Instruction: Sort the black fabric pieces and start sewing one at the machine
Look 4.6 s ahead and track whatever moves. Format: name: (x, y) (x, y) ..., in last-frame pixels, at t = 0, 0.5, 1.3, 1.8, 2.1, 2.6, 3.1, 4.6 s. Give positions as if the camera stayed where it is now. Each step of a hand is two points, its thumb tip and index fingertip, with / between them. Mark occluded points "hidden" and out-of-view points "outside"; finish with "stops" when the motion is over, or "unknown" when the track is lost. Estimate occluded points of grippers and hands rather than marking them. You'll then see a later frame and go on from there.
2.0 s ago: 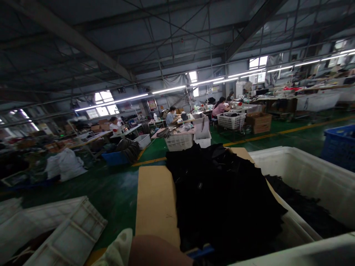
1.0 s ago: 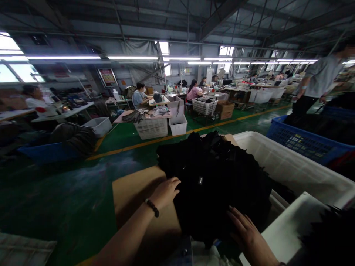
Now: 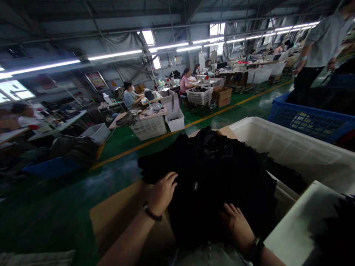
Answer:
bunch of black fabric pieces: (199, 203) (199, 201) (201, 198) (196, 193) stops
left hand: (174, 183)/(179, 175) (179, 169)/(181, 168) (201, 184)/(208, 185) (182, 157)/(184, 152) (183, 158)/(186, 154) (189, 166)/(193, 167) (193, 173)/(197, 175) (187, 167)/(194, 169)
right hand: (224, 217)/(216, 214) (224, 214)/(217, 208) (208, 183)/(202, 174) (208, 184)/(198, 181) (206, 183)/(197, 180) (209, 181)/(200, 179) (209, 181)/(199, 178) (214, 185)/(207, 186)

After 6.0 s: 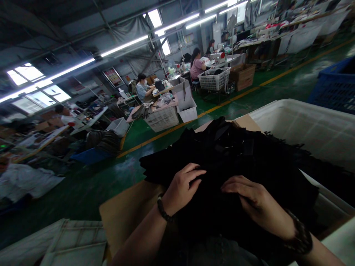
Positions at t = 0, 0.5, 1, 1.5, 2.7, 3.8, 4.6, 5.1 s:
bunch of black fabric pieces: (212, 202) (211, 204) (210, 206) (213, 207) (213, 206) (212, 205) (212, 205) (214, 209)
left hand: (199, 180)/(208, 173) (197, 186)/(203, 185) (190, 173)/(191, 169) (201, 173)/(207, 170) (203, 173)/(207, 167) (199, 173)/(200, 176) (208, 183)/(212, 179) (212, 174)/(212, 173)
right hand: (237, 193)/(224, 195) (239, 200)/(224, 198) (237, 216)/(222, 212) (239, 213)/(225, 210) (239, 213)/(225, 210) (243, 206)/(226, 208) (233, 206)/(218, 207) (237, 220)/(227, 219)

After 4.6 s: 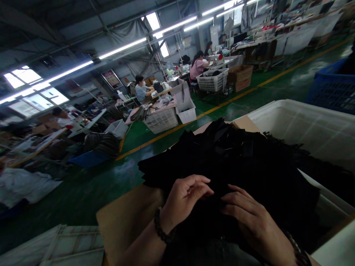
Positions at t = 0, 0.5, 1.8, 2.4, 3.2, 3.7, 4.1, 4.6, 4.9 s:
left hand: (208, 187)/(212, 183) (212, 177)/(212, 175) (217, 185)/(215, 180) (198, 177)/(196, 178) (211, 185)/(212, 191) (210, 191)/(211, 189) (209, 191)/(214, 191) (198, 177)/(202, 178) (204, 185)/(210, 185)
right hand: (234, 212)/(219, 213) (239, 226)/(228, 225) (240, 227)/(227, 225) (248, 233)/(238, 247) (235, 212)/(218, 212) (235, 216)/(220, 215) (233, 216)/(220, 218) (237, 235)/(228, 233) (238, 225)/(224, 216)

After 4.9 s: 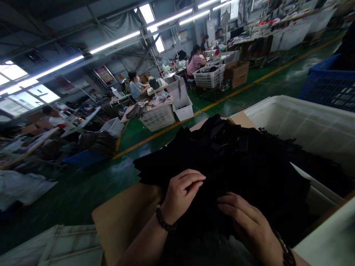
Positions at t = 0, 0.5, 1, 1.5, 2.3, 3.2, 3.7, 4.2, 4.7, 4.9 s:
bunch of black fabric pieces: (207, 208) (209, 209) (207, 210) (209, 215) (212, 211) (205, 214) (212, 223) (206, 215) (214, 221) (214, 219)
left hand: (200, 181)/(206, 180) (197, 181)/(200, 181) (186, 172)/(188, 172) (197, 188)/(214, 184) (205, 193)/(207, 195) (185, 169)/(187, 170) (213, 209)/(214, 214) (189, 169)/(191, 171) (215, 216)/(216, 219) (212, 205)/(217, 205)
right hand: (233, 218)/(219, 210) (233, 223)/(224, 218) (233, 229)/(223, 223) (240, 239)/(230, 236) (241, 206)/(222, 204) (233, 218)/(213, 215) (225, 220)/(215, 218) (230, 219)/(216, 215) (229, 216)/(218, 214) (229, 218)/(219, 215)

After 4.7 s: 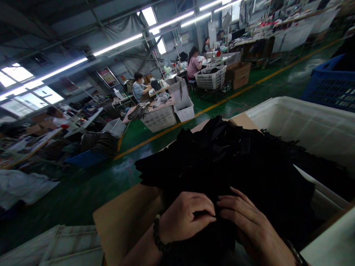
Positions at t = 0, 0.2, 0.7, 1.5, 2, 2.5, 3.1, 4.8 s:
bunch of black fabric pieces: (215, 225) (216, 223) (211, 220) (206, 219) (209, 220) (214, 221) (218, 236) hidden
left hand: (217, 219)/(218, 222) (213, 208)/(219, 209) (205, 197)/(210, 198) (200, 182)/(198, 172) (199, 194)/(208, 191) (205, 201)/(213, 198) outside/(227, 212) outside/(235, 209)
right hand: (231, 220)/(220, 217) (231, 222)/(221, 219) (234, 225)/(222, 220) (233, 225)/(220, 219) (234, 232)/(222, 224) (240, 226)/(226, 221) (242, 244)/(231, 230) unknown

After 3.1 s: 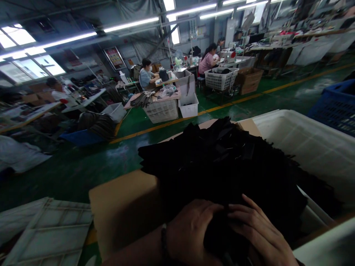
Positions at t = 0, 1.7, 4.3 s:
bunch of black fabric pieces: (221, 231) hidden outside
left hand: outside/(227, 210) outside/(254, 208) (204, 219)/(208, 203)

